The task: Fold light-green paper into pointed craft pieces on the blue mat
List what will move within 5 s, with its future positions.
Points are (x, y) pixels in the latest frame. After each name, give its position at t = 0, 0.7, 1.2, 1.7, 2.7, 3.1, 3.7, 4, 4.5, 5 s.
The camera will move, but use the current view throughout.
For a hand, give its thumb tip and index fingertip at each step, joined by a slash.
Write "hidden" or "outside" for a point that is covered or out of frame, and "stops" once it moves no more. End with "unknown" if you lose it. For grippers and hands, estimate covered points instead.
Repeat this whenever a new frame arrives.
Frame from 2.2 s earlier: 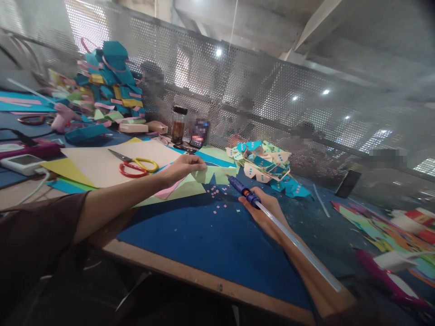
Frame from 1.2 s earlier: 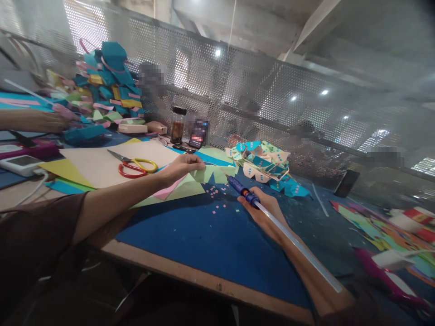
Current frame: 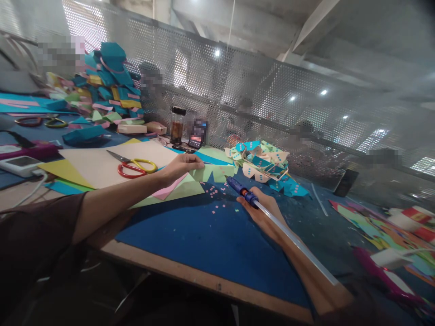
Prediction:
blue hot glue gun: (243, 192) (243, 192) (244, 192) (244, 192) (243, 192) (243, 192) (247, 189) (251, 186) (253, 185) (248, 188)

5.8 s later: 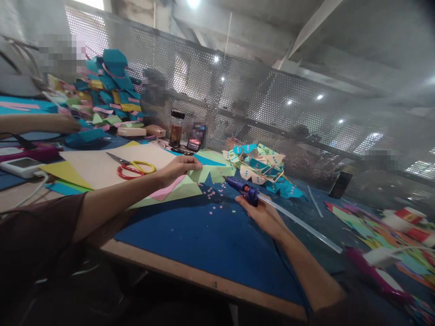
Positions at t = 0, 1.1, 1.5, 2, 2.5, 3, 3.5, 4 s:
blue hot glue gun: (244, 189) (237, 207) (236, 208) (241, 199) (248, 187) stops
right hand: (238, 198)/(242, 202) (238, 224)/(241, 228) (238, 224)/(241, 228) (237, 215)/(240, 221) (241, 200)/(243, 204) stops

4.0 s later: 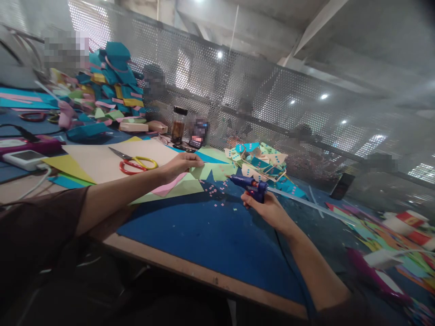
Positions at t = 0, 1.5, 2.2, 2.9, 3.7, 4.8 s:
blue hot glue gun: (250, 185) (262, 178) (257, 181) (263, 179) (261, 179) (244, 190)
light-green paper pennant strip: (214, 171) (217, 179) (222, 189) (227, 187) (226, 188) (221, 181)
left hand: (206, 165)/(202, 167) (208, 170)/(205, 174) (214, 180)/(210, 184) (211, 176)/(212, 177) (212, 176)/(210, 180) (209, 174)/(208, 177)
right hand: (242, 196)/(244, 201) (249, 184)/(249, 189) (244, 186)/(243, 191) (251, 184)/(250, 188) (250, 185)/(249, 189) (235, 197)/(238, 204)

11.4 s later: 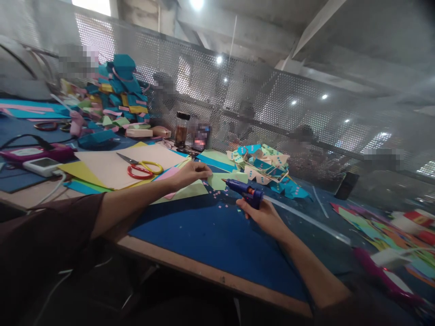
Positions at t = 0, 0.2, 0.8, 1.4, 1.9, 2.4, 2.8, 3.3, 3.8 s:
blue hot glue gun: (245, 191) (246, 191) (245, 203) (243, 205) (243, 204) (247, 194) (244, 192) (243, 194) (242, 195)
right hand: (237, 201)/(241, 207) (239, 203)/(243, 209) (245, 218)/(246, 220) (243, 220)/(245, 220) (243, 218)/(246, 220) (241, 208)/(243, 210) (237, 204)/(239, 207) stops

